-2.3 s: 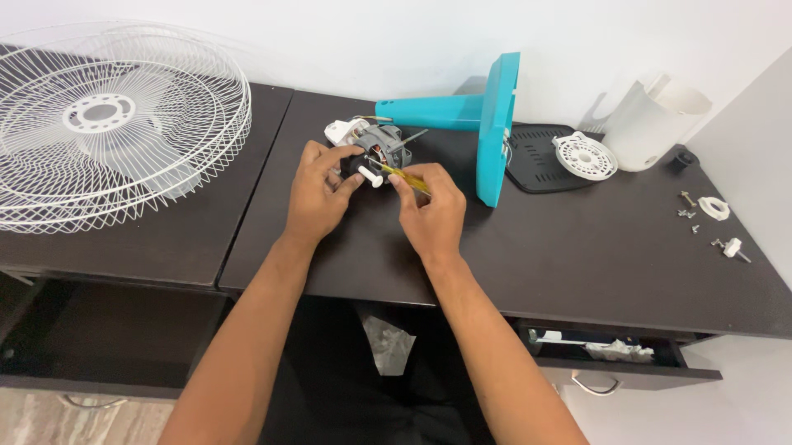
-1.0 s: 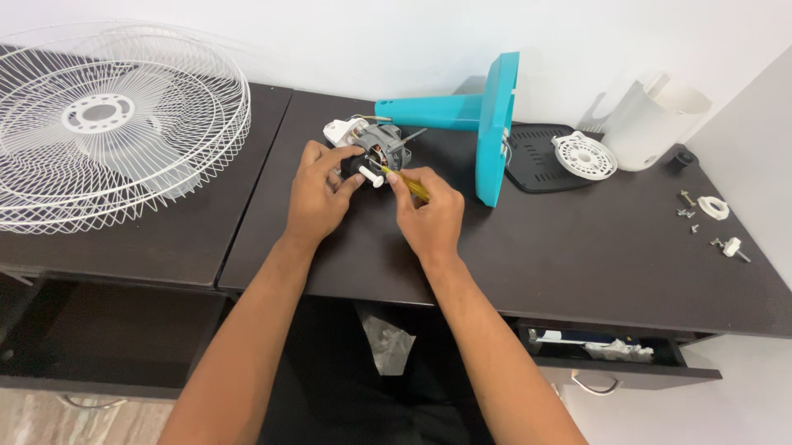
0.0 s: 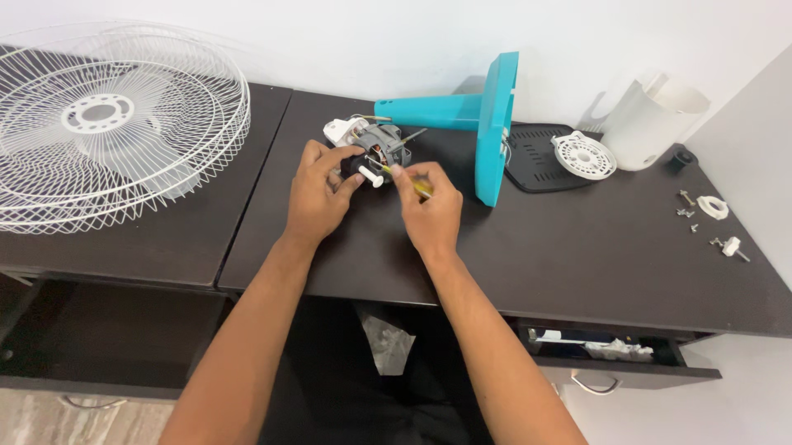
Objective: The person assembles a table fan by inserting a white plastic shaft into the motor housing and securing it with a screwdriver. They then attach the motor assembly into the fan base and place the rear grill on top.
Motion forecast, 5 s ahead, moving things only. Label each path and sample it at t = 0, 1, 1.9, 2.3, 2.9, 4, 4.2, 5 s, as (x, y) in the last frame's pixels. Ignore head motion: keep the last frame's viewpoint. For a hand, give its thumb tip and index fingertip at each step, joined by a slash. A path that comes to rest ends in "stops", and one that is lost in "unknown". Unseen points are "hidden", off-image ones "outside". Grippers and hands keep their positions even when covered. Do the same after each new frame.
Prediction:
yellow-handled screwdriver: (407, 182) (401, 184) (382, 191) (377, 190) (379, 191) (387, 185) stops
left hand: (363, 180)/(360, 151) (362, 179)/(361, 150) (347, 177)/(358, 148) (349, 176)/(357, 145) (350, 179)/(358, 147) (351, 177)/(352, 146) (353, 178)/(352, 146) (353, 178)/(327, 128)
right hand: (396, 168)/(408, 179) (397, 168)/(408, 190) (370, 185)/(385, 166) (367, 181)/(379, 170) (371, 181)/(381, 171) stops

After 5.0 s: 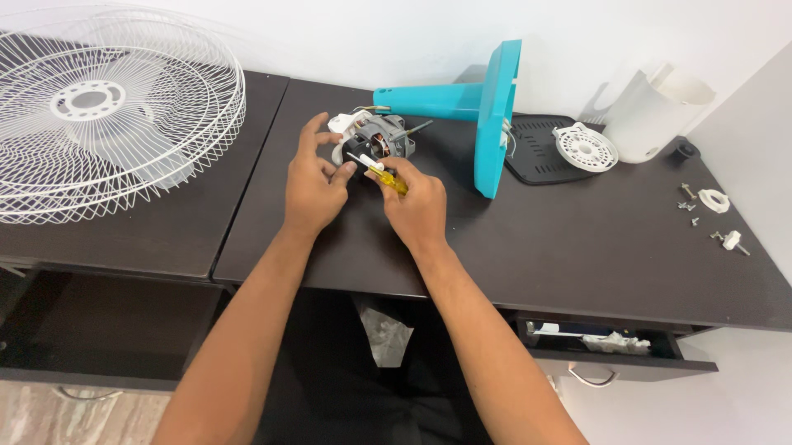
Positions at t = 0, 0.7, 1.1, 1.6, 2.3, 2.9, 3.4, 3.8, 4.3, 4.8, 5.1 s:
left hand: (352, 169)/(325, 117) (350, 166)/(316, 143) (351, 165)/(318, 142) (353, 166)/(335, 149) (361, 167)/(332, 162) (363, 165)/(329, 160) (369, 166)/(331, 162) (368, 163)/(329, 163) (368, 162)/(331, 162) stops
right hand: (374, 175)/(381, 162) (371, 174)/(383, 165) (368, 169)/(384, 166) (371, 168)/(384, 171) (374, 170)/(383, 161) (382, 177)/(386, 154) (383, 166)/(391, 162) (385, 170)/(392, 157) (379, 166)/(392, 163) (383, 167)/(391, 154) (381, 167)/(394, 152)

